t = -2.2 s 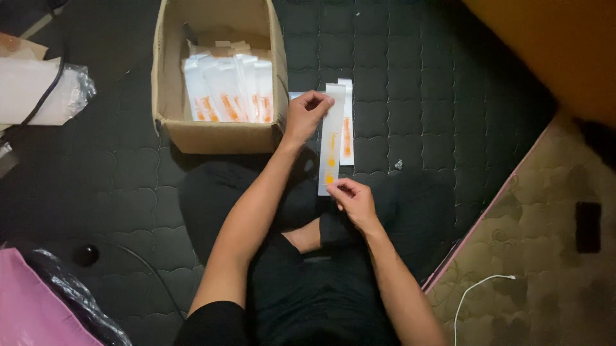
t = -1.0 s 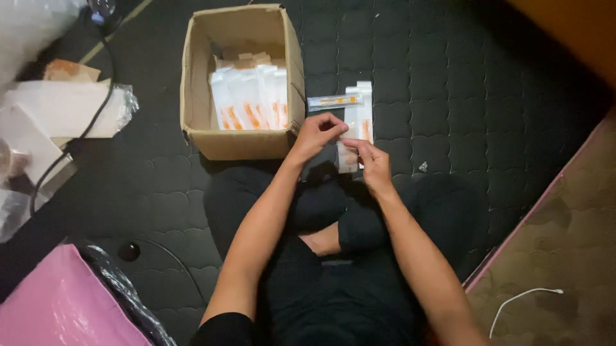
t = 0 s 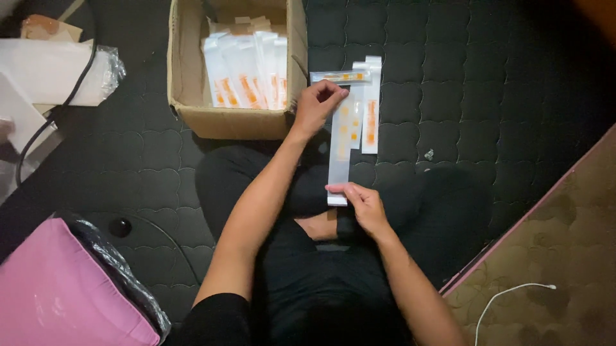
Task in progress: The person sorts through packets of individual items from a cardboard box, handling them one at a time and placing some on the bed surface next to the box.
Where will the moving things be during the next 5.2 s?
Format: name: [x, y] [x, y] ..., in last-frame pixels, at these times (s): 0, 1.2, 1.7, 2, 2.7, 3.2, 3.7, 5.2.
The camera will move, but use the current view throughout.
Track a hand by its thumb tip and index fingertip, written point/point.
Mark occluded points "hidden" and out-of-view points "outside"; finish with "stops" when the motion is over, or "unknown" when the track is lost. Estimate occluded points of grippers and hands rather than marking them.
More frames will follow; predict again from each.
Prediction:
frosted plastic sleeve with orange print: [341, 146] [372, 125] [375, 133] [368, 121] [367, 121] [366, 122] [386, 139] [346, 135]
left hand: [346, 92]/[342, 93] [319, 120]/[318, 117] [330, 127]/[329, 124] [315, 119]/[315, 119] [315, 118]/[315, 118] [315, 120]/[315, 120] [329, 159]/[332, 154] [343, 95]/[343, 96]
right hand: [343, 186]/[328, 189] [419, 144]/[408, 148] [367, 127]/[368, 130] [398, 123]/[400, 128] [402, 122]/[402, 129] [401, 123]/[403, 128] [419, 123]/[418, 125] [338, 188]/[339, 181]

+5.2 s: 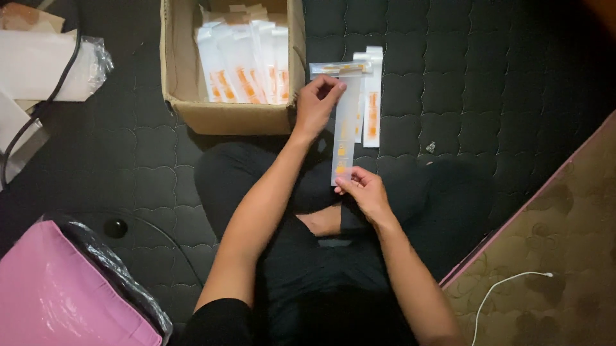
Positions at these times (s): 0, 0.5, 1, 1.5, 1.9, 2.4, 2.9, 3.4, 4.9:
frosted plastic sleeve with orange print: [346, 128] [346, 128] [346, 129] [351, 121] [361, 106] [347, 128] [345, 132] [344, 132] [353, 147]
left hand: [344, 85]/[343, 86] [344, 85]/[343, 87] [345, 87]/[344, 89] [355, 100]/[350, 100] [360, 107]/[358, 105] [350, 94]/[345, 103] [348, 93]/[347, 99] [349, 93]/[347, 99] [326, 144]/[326, 149]
right hand: [337, 182]/[338, 175] [338, 180]/[339, 174] [338, 181]/[339, 174] [339, 150]/[364, 125] [357, 121]/[357, 119] [343, 139]/[343, 139] [343, 178]/[335, 171] [342, 178]/[335, 170] [337, 145]/[341, 147]

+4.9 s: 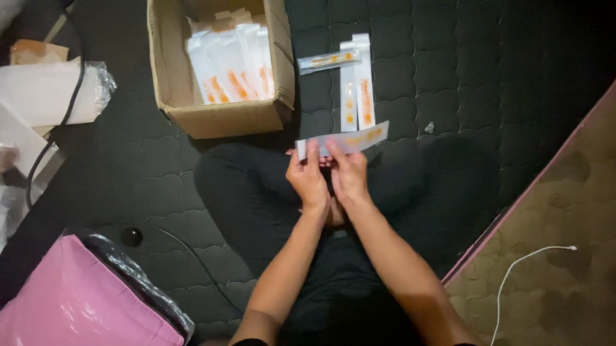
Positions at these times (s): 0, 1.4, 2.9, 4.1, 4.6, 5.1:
frosted plastic sleeve with orange print: [345, 142] [323, 144] [334, 97] [336, 89] stops
narrow clear packet with orange print: [328, 62] [328, 62] [321, 52] [314, 69] stops
left hand: [317, 142]/[317, 147] [290, 129]/[286, 128] [316, 64]/[313, 55] [282, 53]/[277, 25] [192, 48]/[198, 30] [199, 46]/[200, 32]
right hand: [330, 142]/[334, 144] [361, 128]/[371, 110] [343, 83]/[342, 82] [355, 85]/[357, 80] [220, 70]/[218, 62] [243, 71]/[244, 72]

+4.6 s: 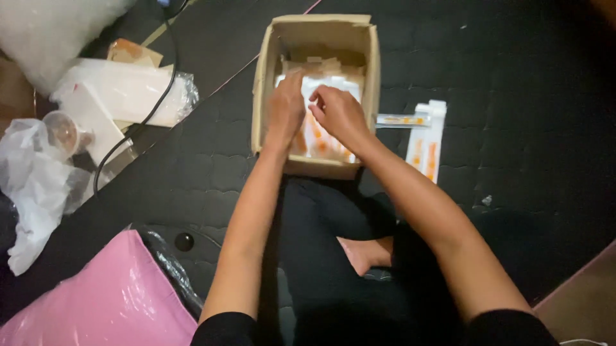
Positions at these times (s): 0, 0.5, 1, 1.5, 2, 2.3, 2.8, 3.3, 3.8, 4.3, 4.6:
frosted plastic sleeve with orange print: hidden [317, 119] [309, 115] [388, 192] [416, 182] [415, 176] [419, 175] [443, 185] [427, 182] [423, 166] [420, 165]
left hand: [297, 86]/[307, 71] [300, 83]/[305, 71] [295, 110]/[298, 104] [365, 177]/[358, 170] [373, 169]/[371, 165] [378, 165]/[378, 162] [381, 167]/[379, 164] [390, 206]/[392, 201] [433, 160]/[429, 160] [442, 114]/[440, 115] [440, 112]/[437, 114]
right hand: [314, 108]/[314, 100] [322, 103]/[322, 104] [326, 119]/[326, 116] [400, 197]/[399, 189] [466, 192]/[466, 182] [465, 185]/[466, 175] [470, 181]/[470, 172] [479, 160]/[482, 155] [428, 168]/[443, 144] [412, 206]/[414, 193] [406, 210]/[410, 207]

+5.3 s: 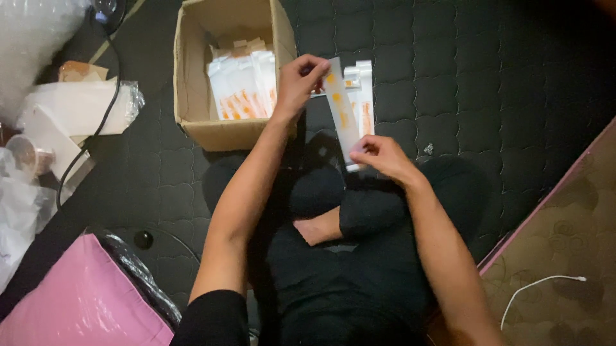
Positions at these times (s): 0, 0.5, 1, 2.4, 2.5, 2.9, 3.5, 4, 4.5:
frosted plastic sleeve with orange print: [342, 114] [377, 104] [372, 124] [361, 121] [359, 122] [352, 130] [335, 112] [344, 102] [356, 133]
left hand: [327, 65]/[329, 68] [320, 118]/[319, 116] [320, 124]/[319, 123] [313, 132]/[312, 132] [315, 138]/[309, 127] [357, 123]/[353, 123] [332, 66]/[334, 72] [343, 57]/[344, 59] [361, 115]/[357, 115]
right hand: [355, 158]/[355, 156] [402, 119]/[398, 111] [373, 120]/[379, 124] [390, 113]/[395, 118] [385, 112]/[391, 116] [351, 135]/[354, 134] [337, 159]/[341, 158] [343, 161]/[346, 155] [354, 128]/[354, 129]

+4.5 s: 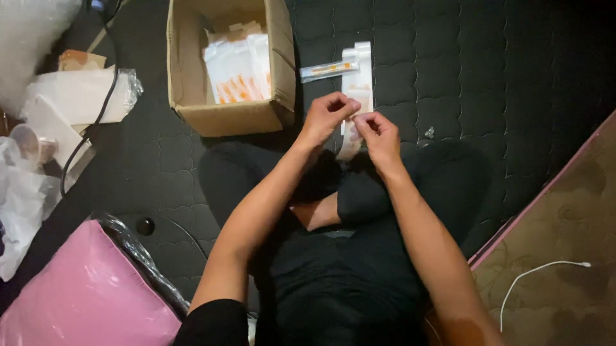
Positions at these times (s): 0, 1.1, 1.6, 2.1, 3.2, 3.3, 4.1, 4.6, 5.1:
frosted plastic sleeve with orange print: [354, 125] [335, 100] [334, 107] [349, 140] [340, 102] [339, 102] [358, 85] [379, 129] [361, 115]
left hand: [359, 106]/[355, 106] [334, 57]/[335, 61] [334, 70]/[331, 73] [337, 114]/[342, 96] [345, 48]/[348, 50] [345, 47]/[348, 50] [327, 48]/[327, 51] [341, 137]/[342, 136] [305, 111]/[308, 111]
right hand: [352, 120]/[352, 121] [338, 156]/[341, 157] [340, 160]/[345, 160] [372, 126]/[343, 128] [355, 133]/[337, 143] [354, 133]/[337, 142] [378, 123]/[392, 119] [341, 139]/[346, 142] [387, 115]/[392, 120]

